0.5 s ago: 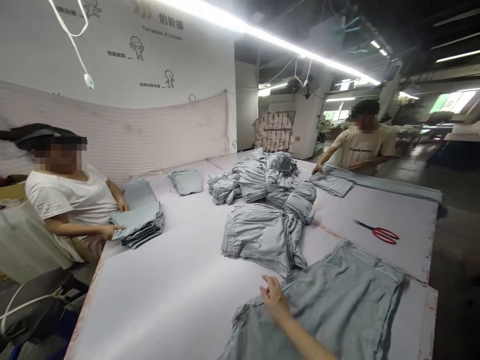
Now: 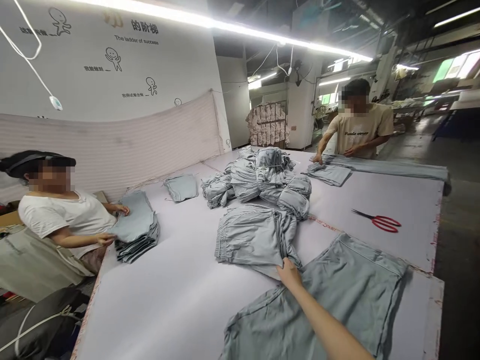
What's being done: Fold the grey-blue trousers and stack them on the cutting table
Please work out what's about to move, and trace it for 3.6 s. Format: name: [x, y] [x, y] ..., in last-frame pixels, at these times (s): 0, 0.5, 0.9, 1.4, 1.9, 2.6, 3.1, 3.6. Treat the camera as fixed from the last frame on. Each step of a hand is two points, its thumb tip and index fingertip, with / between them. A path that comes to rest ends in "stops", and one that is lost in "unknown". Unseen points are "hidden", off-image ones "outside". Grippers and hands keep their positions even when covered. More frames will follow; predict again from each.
grey-blue cargo trousers: [255, 238] [256, 238] [253, 239] [250, 259] [246, 261] [253, 269] [272, 283] outside
right hand: [277, 266]/[278, 267] [267, 237]/[269, 234] [260, 225]/[258, 223] [257, 196]/[258, 192] [240, 284]/[234, 263] [246, 238]/[244, 244] [290, 201]/[288, 209] unknown

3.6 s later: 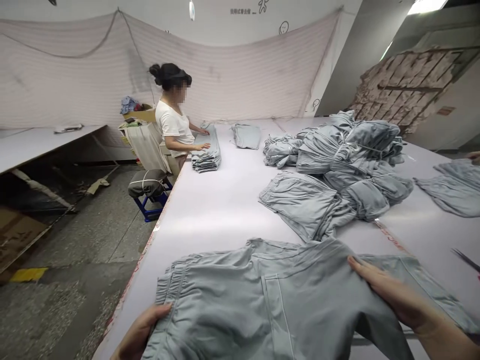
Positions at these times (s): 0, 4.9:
grey-blue cargo trousers: [277, 305] [291, 268]
grey-blue cargo trousers: [304, 203] [318, 198]
left hand: [175, 305]/[186, 290] [283, 261]/[270, 243]

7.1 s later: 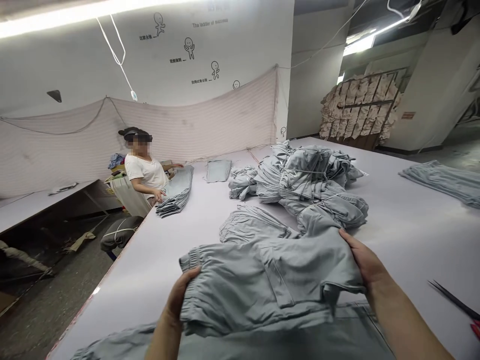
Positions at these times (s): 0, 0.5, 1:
grey-blue cargo trousers: [274, 278] outside outside
right hand: [331, 230]/[321, 234] [313, 320]/[313, 317] [255, 346]/[260, 329]

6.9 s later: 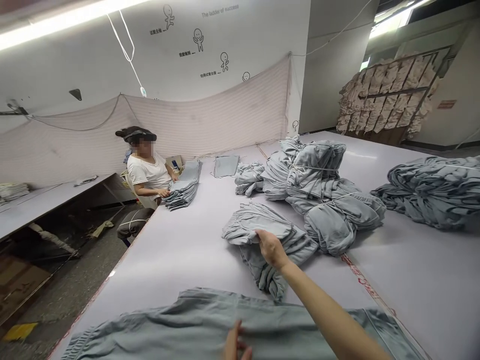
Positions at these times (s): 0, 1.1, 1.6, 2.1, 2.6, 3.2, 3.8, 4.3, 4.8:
grey-blue cargo trousers: [259, 240] hidden hidden [270, 322] [279, 316] [279, 326] [314, 345] outside outside

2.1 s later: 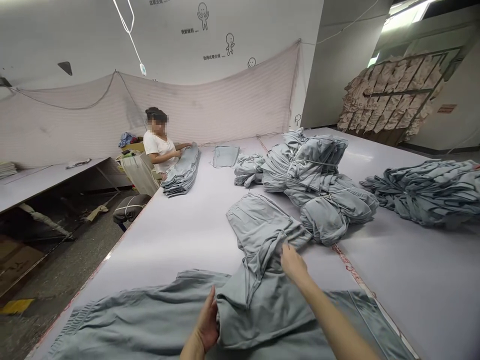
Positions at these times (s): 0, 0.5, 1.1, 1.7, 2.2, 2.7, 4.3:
grey-blue cargo trousers: [263, 300] [272, 294] [270, 304] [304, 317] outside [172, 350] [187, 349]
right hand: [283, 254]/[280, 255] [247, 295]/[249, 292] [293, 295]/[295, 296] [395, 267]/[386, 252] [323, 306]/[316, 282] [257, 298]/[259, 283] [272, 337]/[274, 339]

